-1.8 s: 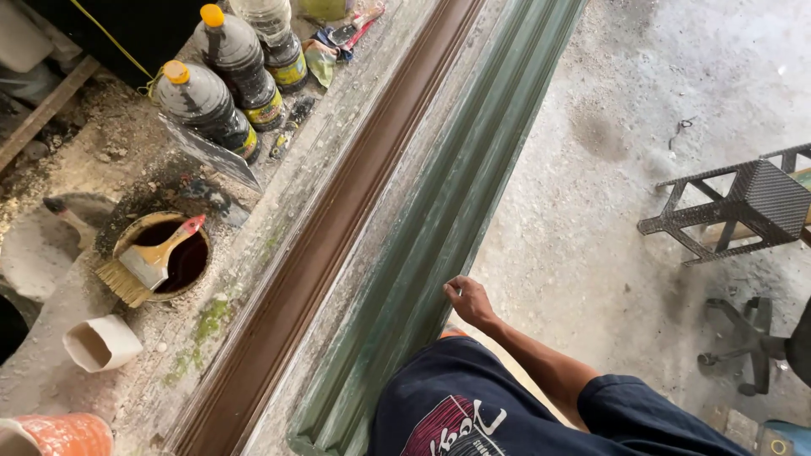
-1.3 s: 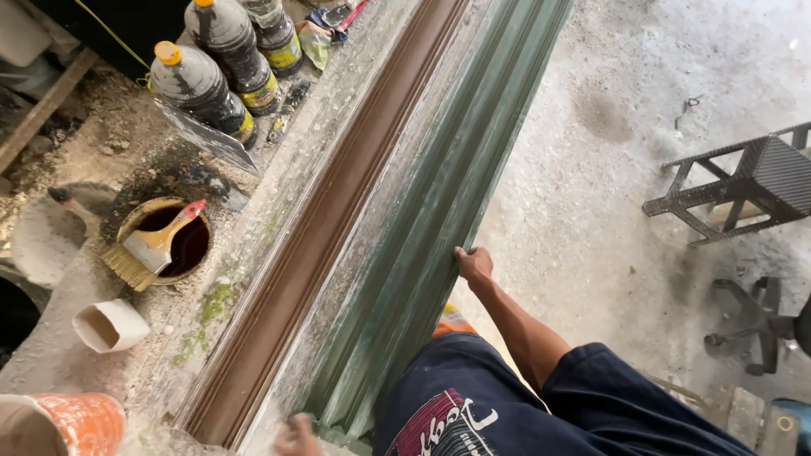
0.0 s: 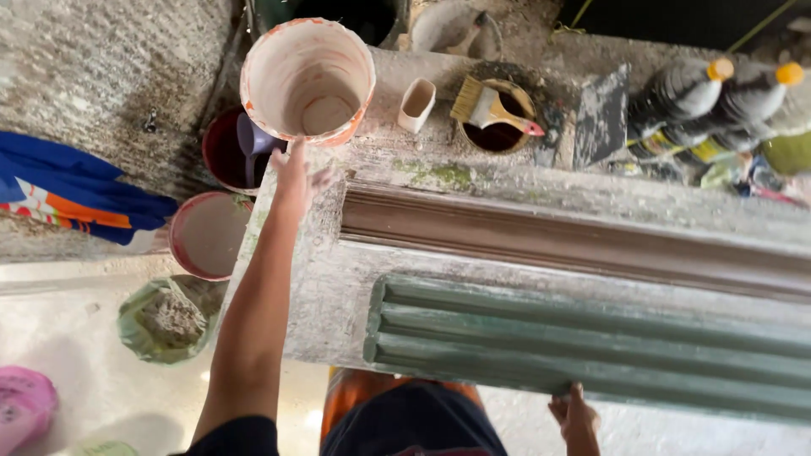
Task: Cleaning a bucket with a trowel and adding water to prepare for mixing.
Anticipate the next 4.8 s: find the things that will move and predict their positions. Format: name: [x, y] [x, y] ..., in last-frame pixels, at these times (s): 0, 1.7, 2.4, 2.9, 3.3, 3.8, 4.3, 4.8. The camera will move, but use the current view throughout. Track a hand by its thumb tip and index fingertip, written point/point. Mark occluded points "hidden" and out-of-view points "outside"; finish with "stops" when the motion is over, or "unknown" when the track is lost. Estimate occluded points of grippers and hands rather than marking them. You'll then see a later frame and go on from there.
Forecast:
orange plastic bucket: [308, 84] outside [301, 431] outside [253, 426] outside [180, 399] [135, 408]
left hand: [301, 140]/[279, 149] outside outside outside outside outside outside outside
right hand: [581, 383]/[567, 396] [268, 393]/[271, 390] [298, 398]/[293, 397] [313, 411]/[308, 399] [302, 398]/[298, 387] outside [284, 329]/[282, 327] [134, 393]/[122, 391]

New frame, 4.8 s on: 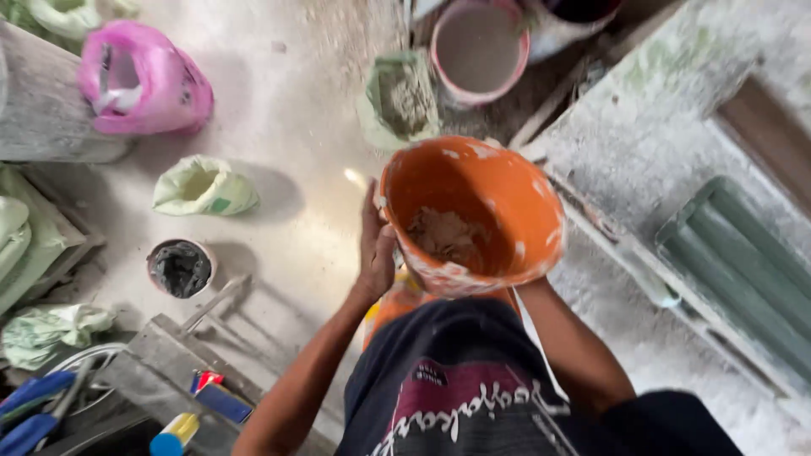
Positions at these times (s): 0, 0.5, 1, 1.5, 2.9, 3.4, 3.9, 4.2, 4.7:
orange plastic bucket: [468, 215] [400, 195] [447, 211] [500, 54] [669, 131] [594, 226] stops
green plastic bag of plaster debris: [400, 99] [400, 99] [400, 99] [400, 99] [400, 99] [400, 99] [435, 114] [407, 130] [425, 95]
left hand: [391, 234]/[384, 193] [370, 128]/[373, 131] [430, 151]/[430, 154] outside/[489, 0] [500, 113]/[526, 98] [377, 101]/[359, 93] [402, 104]/[393, 106] [359, 125]/[351, 127] [350, 88]/[346, 91]
right hand: [552, 215]/[509, 198] [454, 175]/[435, 196] [507, 206]/[490, 226] [640, 69]/[689, 42] [664, 155]/[650, 160] [424, 169]/[425, 179] [423, 176]/[425, 183] [402, 193]/[403, 199] [421, 179]/[422, 182]

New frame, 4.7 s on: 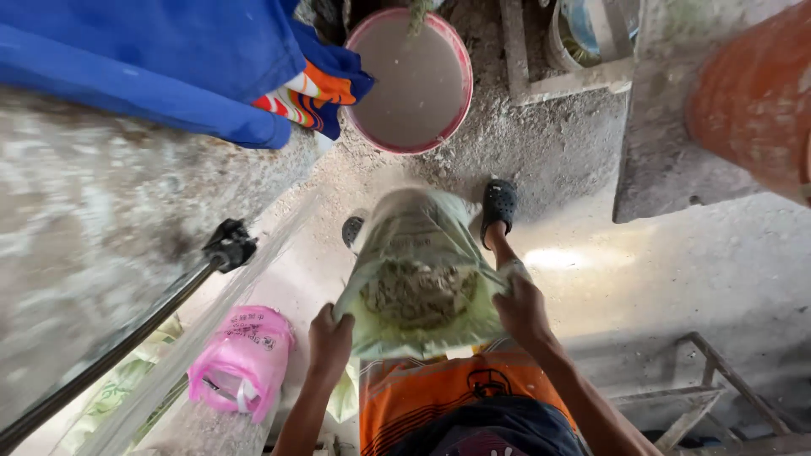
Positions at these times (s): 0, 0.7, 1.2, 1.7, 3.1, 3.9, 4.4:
orange plastic bucket: [755, 104] [755, 104] [755, 104] [755, 104] [755, 104] [755, 104] outside
green plastic bag of plaster debris: [418, 279] [423, 188] [422, 229] [399, 240] [410, 187] [362, 172] [362, 172]
left hand: [349, 318]/[349, 323] [376, 220]/[368, 219] [381, 280]/[379, 286] [340, 284]/[337, 286] [368, 158]/[363, 157] [451, 183]/[422, 171] [627, 103]/[568, 91]
right hand: [499, 302]/[503, 302] [464, 198]/[473, 196] [471, 272]/[476, 273] [466, 269]/[471, 251] [455, 159]/[458, 152] [574, 251]/[581, 249] [597, 247]/[600, 244]

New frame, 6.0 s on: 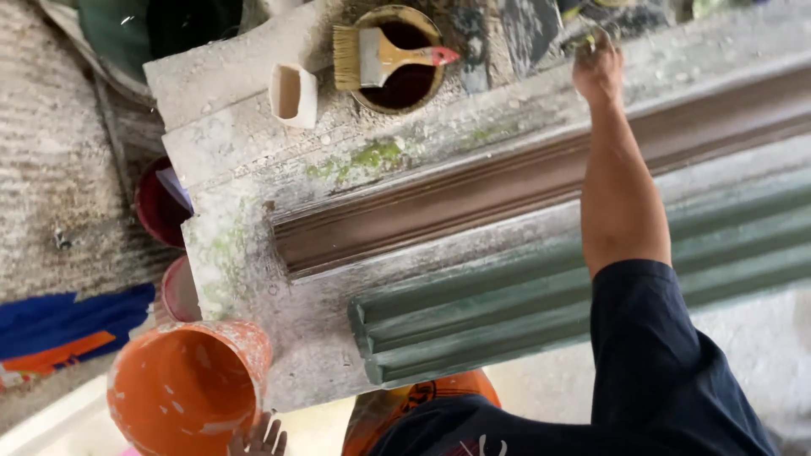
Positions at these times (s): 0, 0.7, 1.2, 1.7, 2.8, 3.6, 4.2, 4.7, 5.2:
orange plastic bucket: [190, 386] [178, 402] [188, 394] [195, 387] [196, 420] [196, 424] [196, 408] [197, 409] [179, 421]
small metal trowel with black and yellow handle: [593, 34] [609, 83] [392, 348] [254, 409] [245, 409] [234, 410] [233, 427] [232, 404] [237, 373]
left hand: [231, 423]/[245, 406] [244, 412]/[255, 402] unknown
right hand: [586, 43]/[591, 27] [614, 81]/[623, 78] [385, 365]/[385, 354] [251, 421]/[251, 406] [255, 427]/[260, 414] [255, 421]/[252, 416] [247, 453]/[255, 430] [242, 429]/[244, 410] [252, 404]/[245, 393]

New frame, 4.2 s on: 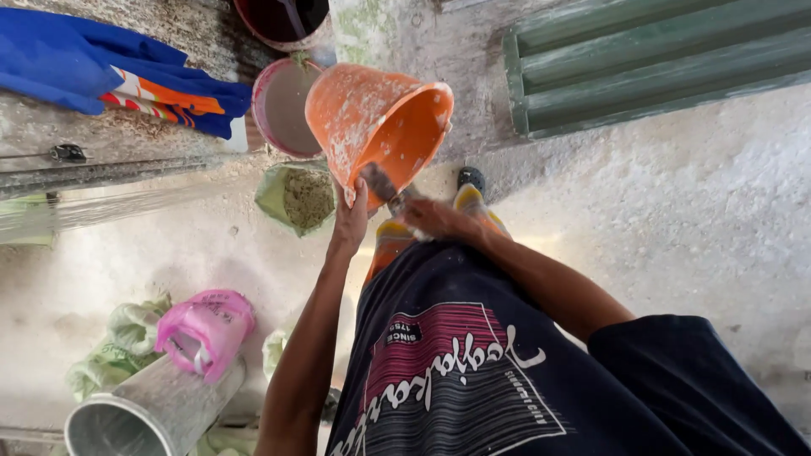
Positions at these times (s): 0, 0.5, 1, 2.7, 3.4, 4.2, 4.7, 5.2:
orange plastic bucket: [376, 132] [378, 132] [370, 127] [355, 123] [299, 146] [299, 133] [332, 118] [335, 117]
small metal trowel with black and yellow handle: [389, 193] [387, 169] [389, 143] [396, 186] [389, 136] [390, 128] [387, 150] [377, 137]
left hand: [372, 179]/[339, 167] [360, 176]/[333, 176] [363, 174]/[326, 169] [366, 186]/[354, 174] [332, 198]/[337, 191] [326, 199]/[318, 190] [348, 168]/[302, 157] [344, 177]/[283, 143]
right hand: [407, 217]/[408, 204] [399, 196]/[396, 183] [401, 183]/[395, 168] [417, 208]/[426, 194] [399, 183]/[400, 156] [411, 148]/[413, 124] [415, 170]/[402, 146] [400, 154]/[392, 139]

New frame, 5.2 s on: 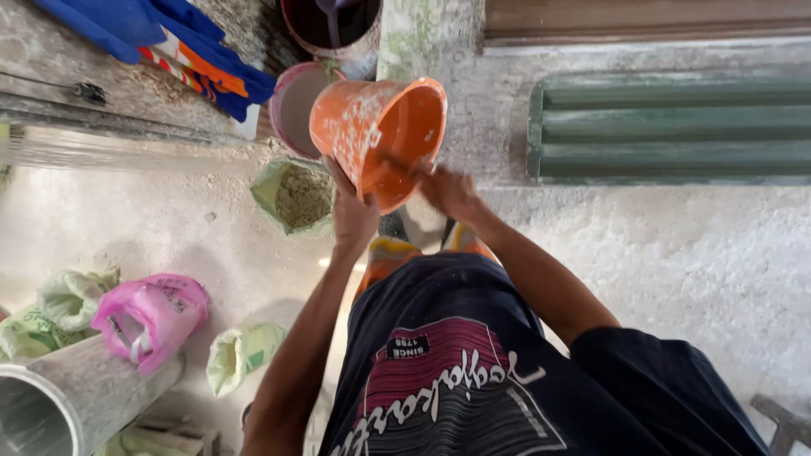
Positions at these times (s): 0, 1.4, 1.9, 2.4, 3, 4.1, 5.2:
orange plastic bucket: [378, 139] [399, 148] [396, 149] [406, 149] [408, 142] [395, 132] [320, 251]
small metal trowel with black and yellow handle: [402, 167] [423, 141] [442, 166] [447, 177] [447, 190] [447, 194] [364, 169]
left hand: [371, 195]/[325, 152] [375, 197]/[348, 145] [393, 211]/[361, 190] [404, 210]/[378, 191] [389, 207]/[371, 185] [386, 202]/[362, 182] [359, 260]/[372, 255]
right hand: [420, 187]/[414, 173] [435, 168]/[433, 147] [456, 199]/[455, 177] [457, 210]/[457, 195] [449, 219]/[464, 203] [459, 223]/[469, 215] [379, 205]/[392, 203]

